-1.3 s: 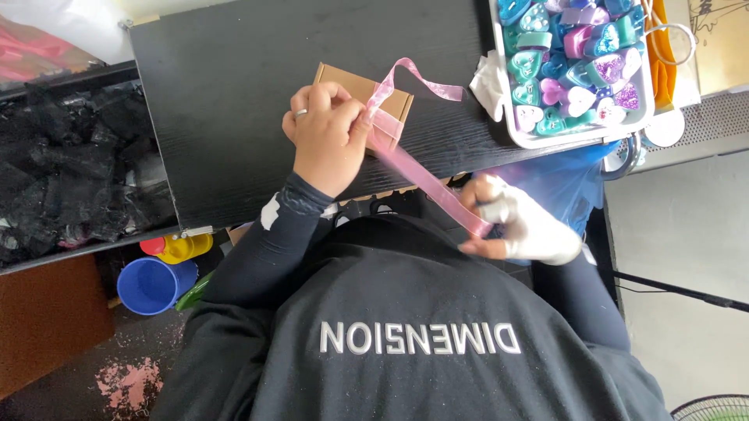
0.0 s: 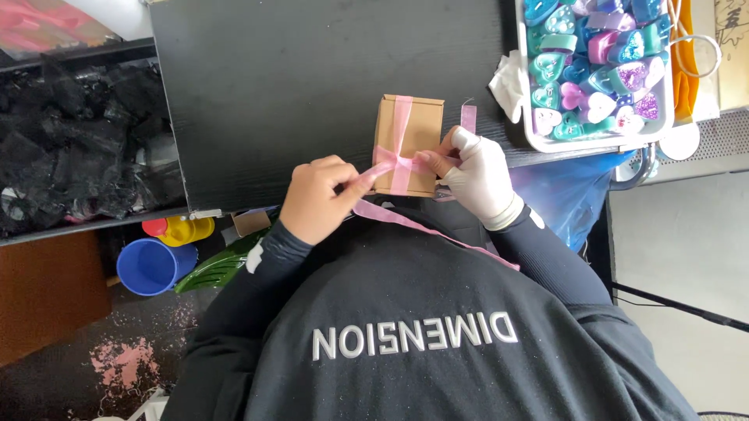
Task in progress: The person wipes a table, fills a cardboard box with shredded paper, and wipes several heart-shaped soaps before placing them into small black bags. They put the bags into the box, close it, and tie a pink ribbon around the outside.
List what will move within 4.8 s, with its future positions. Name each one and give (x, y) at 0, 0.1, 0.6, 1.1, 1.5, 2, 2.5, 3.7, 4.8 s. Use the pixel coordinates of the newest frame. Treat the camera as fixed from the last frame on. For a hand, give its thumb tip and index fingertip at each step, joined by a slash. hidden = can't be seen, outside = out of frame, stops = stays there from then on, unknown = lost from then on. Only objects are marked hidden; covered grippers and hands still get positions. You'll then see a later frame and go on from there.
pink ribbon: (400, 163) (404, 165) (398, 155) (393, 160) (391, 163) (393, 164) (403, 155) (411, 166) (418, 171)
left hand: (374, 181)/(356, 189) (364, 179)/(350, 187) (353, 152)/(337, 162) (381, 212)/(357, 215) (368, 191)/(373, 193) (369, 180)/(387, 167) (403, 163)/(412, 146) (421, 179)/(420, 107) (422, 174)/(423, 149)
right hand: (421, 159)/(440, 162) (425, 158)/(447, 161) (423, 160)/(442, 159) (433, 181)/(418, 165) (431, 181)/(419, 166) (434, 174)/(416, 163) (440, 174)/(418, 160) (415, 160)/(434, 133) (424, 170)/(456, 151)

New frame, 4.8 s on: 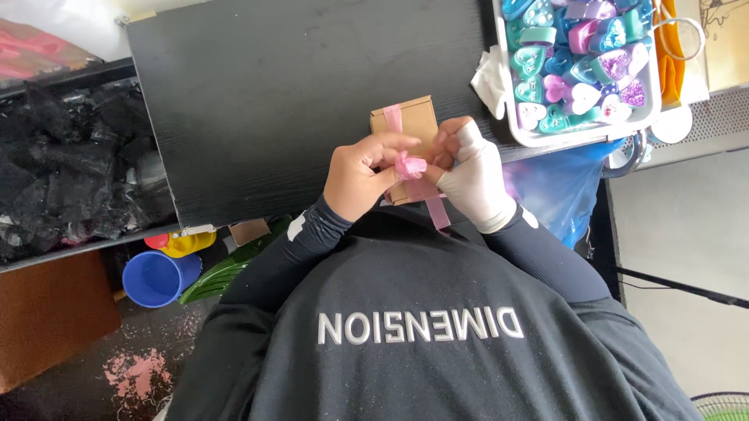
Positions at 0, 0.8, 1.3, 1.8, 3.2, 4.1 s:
small brown cardboard box: (407, 150) (407, 146) (410, 143) (409, 142) (396, 135) (292, 103)
pink ribbon: (408, 166) (408, 167) (411, 165) (421, 161) (403, 152) (307, 116)
left hand: (412, 168)/(411, 143) (361, 169)/(356, 149) (362, 166)/(362, 139) (419, 166)/(415, 159) (400, 153)/(399, 128) (277, 187)/(271, 181)
right hand: (415, 165)/(446, 143) (445, 140)/(454, 153) (448, 151)/(456, 136) (441, 153)/(449, 150) (385, 204)/(426, 116) (325, 138)/(290, 68)

